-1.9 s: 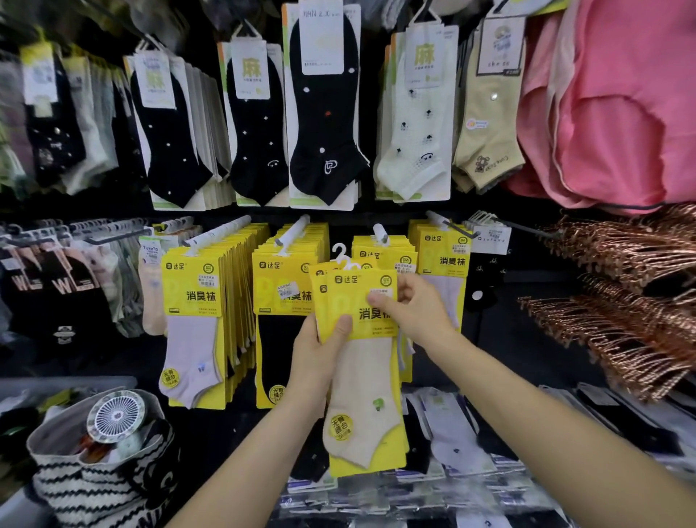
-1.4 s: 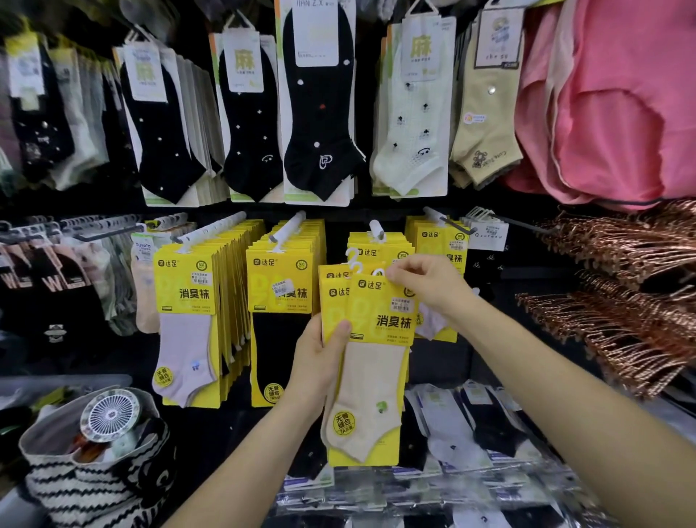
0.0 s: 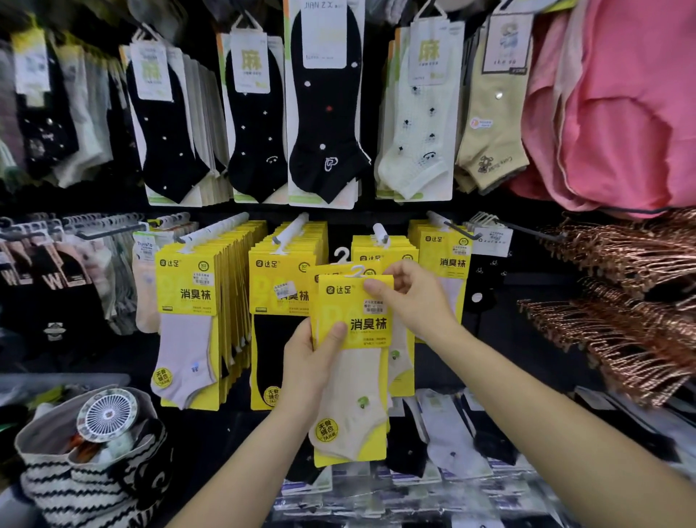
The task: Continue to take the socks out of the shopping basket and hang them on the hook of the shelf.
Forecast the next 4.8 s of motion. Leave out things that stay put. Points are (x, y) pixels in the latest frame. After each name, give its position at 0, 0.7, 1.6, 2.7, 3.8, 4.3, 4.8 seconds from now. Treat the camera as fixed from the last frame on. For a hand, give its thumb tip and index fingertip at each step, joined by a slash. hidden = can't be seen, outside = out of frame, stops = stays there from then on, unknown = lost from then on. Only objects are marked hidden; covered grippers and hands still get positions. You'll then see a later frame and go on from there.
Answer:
beige socks on yellow card: (351, 368) (368, 371) (380, 322) hidden hidden hidden hidden
pale pink socks on yellow card: hidden hidden (313, 354) (382, 350) (381, 341) (385, 345) (380, 337)
left hand: (341, 322)/(341, 314) (356, 326)/(354, 319) (282, 316)/(296, 323) (365, 298)/(375, 310) (346, 227)/(355, 233) (352, 246)/(380, 248) (375, 274)/(375, 255)
right hand: (363, 279)/(379, 280) (382, 266)/(386, 274) (396, 234)/(392, 240) (387, 241)/(390, 252) (424, 226)/(392, 242) (418, 241)/(390, 246) (390, 272)/(388, 259)

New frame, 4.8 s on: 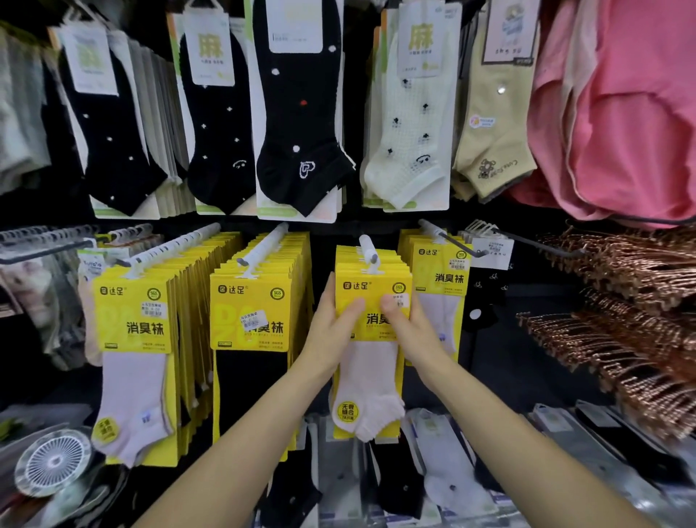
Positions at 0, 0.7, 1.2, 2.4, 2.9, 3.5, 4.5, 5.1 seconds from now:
pale pink socks on yellow card: (370, 354) (358, 340) stops
white butterfly socks on yellow card: hidden hidden outside outside outside outside outside (377, 465)
left hand: (363, 298)/(362, 274) (345, 450)/(323, 412) outside outside outside outside outside/(353, 492) (333, 373)/(326, 352)
right hand: (380, 296)/(378, 278) (406, 467)/(417, 424) outside outside outside outside (379, 523)/(400, 504) (369, 357)/(383, 350)

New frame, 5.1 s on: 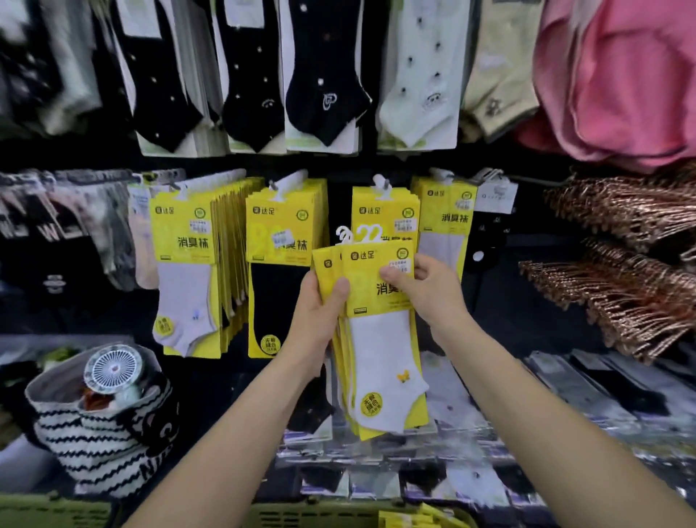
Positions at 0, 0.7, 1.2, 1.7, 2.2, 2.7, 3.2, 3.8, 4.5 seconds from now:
white butterfly socks on yellow card: (383, 337) (397, 282) (383, 277) (388, 281) hidden hidden hidden hidden hidden
white butterfly socks on yellow card: hidden (331, 274) (308, 278) (333, 292) (380, 272) (382, 287) (391, 280) hidden hidden
light grey socks on yellow card: hidden hidden hidden hidden hidden (311, 276) (332, 288) (402, 292) (381, 279)
left hand: (349, 272)/(343, 259) (306, 215)/(301, 202) (287, 219)/(284, 208) (317, 230)/(313, 219) (326, 213)/(333, 210) (289, 207)/(297, 210) (324, 220)/(323, 219) (296, 218)/(309, 218) (299, 216)/(310, 221)
right hand: (379, 264)/(391, 260) (414, 217)/(416, 215) (399, 220)/(400, 226) (385, 201)/(397, 204) (405, 215)/(411, 222) (397, 226)/(407, 227) (388, 214)/(394, 224) (416, 211)/(414, 217) (400, 220)/(408, 228)

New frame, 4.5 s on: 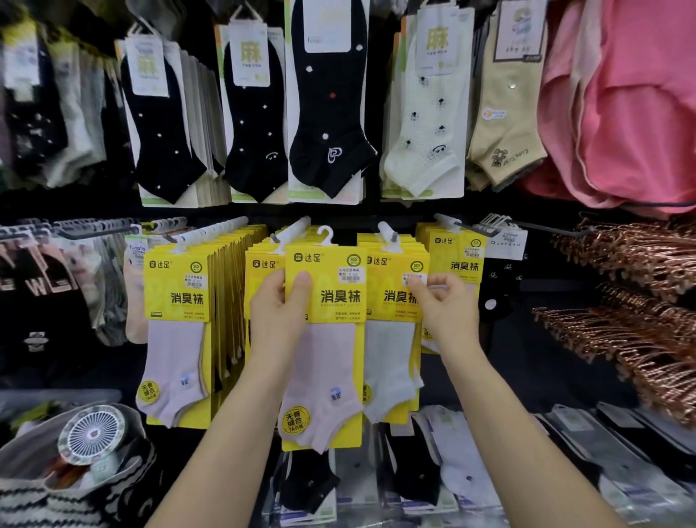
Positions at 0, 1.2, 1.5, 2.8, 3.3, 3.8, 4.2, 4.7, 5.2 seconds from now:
lilac socks on yellow card: (323, 346) (394, 345) (396, 336) (382, 341) stops
left hand: (302, 271)/(314, 277) (366, 313)/(362, 302) (373, 312)/(364, 281) (348, 402)/(330, 387) outside outside outside outside (380, 482)/(374, 470)
right hand: (410, 273)/(419, 281) (417, 273)/(421, 284) (410, 276)/(433, 267) (414, 416)/(426, 379) outside outside outside outside outside/(415, 482)

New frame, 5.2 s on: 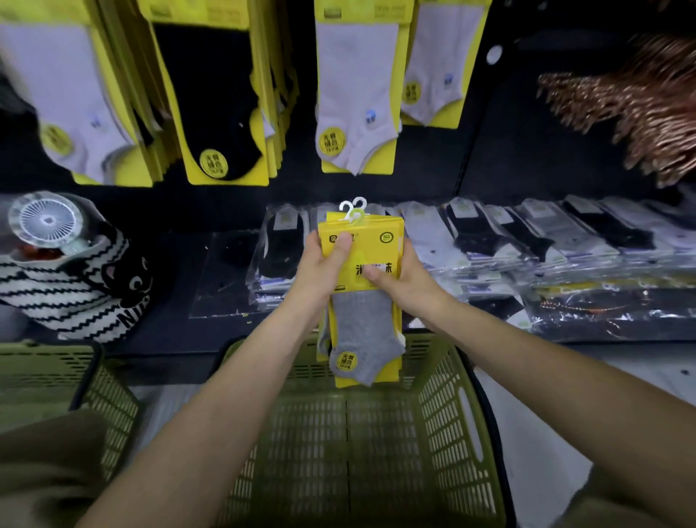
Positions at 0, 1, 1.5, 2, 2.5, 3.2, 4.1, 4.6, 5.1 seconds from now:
dark heather grey socks on yellow card: (365, 303) (368, 82) outside outside (372, 23) outside outside hidden hidden
white frilled socks on yellow card: hidden hidden outside outside outside (288, 18) (304, 48) (324, 52) (365, 16)
left hand: (345, 230)/(339, 225) (330, 30)/(323, 38) outside outside outside outside (321, 1)/outside outside outside
right hand: (362, 269)/(381, 239) (364, 43)/(393, 70) outside outside outside/(399, 14) outside outside outside outside

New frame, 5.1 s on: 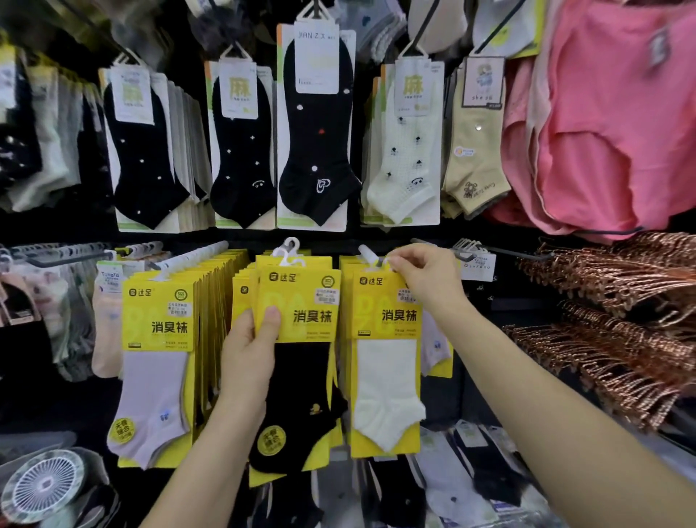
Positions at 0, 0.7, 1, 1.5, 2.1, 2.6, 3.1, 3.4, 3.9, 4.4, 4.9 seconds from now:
white frilled socks on yellow card: (387, 357) (377, 359) (371, 351) (399, 387) (399, 387) (399, 387) (399, 387) hidden hidden hidden hidden
black socks with yellow motif on yellow card: (297, 368) (276, 379) (289, 385) (337, 385) (357, 390) (374, 389) (395, 357) (374, 354) (391, 370) hidden hidden
plain black socks on yellow card: hidden hidden hidden hidden hidden hidden (301, 376) (290, 370) (337, 381) (390, 359) (378, 357)
left hand: (269, 305)/(281, 301) (250, 311)/(265, 310) (266, 314)/(278, 309) (304, 316)/(314, 304) (336, 340)/(327, 321) (346, 341)/(344, 330) (275, 318)/(282, 309) (265, 317)/(271, 307) (322, 320)/(325, 311) (273, 313)/(291, 323) (287, 314)/(301, 326)
right hand: (390, 256)/(384, 256) (375, 284)/(388, 264) (373, 277)/(386, 260) (352, 304)/(374, 317) (372, 280)/(376, 284) (382, 276)/(382, 281) (391, 253)/(389, 256) (380, 255)/(375, 259) (346, 293)/(372, 291) (408, 273)/(421, 274) (394, 284)/(409, 284)

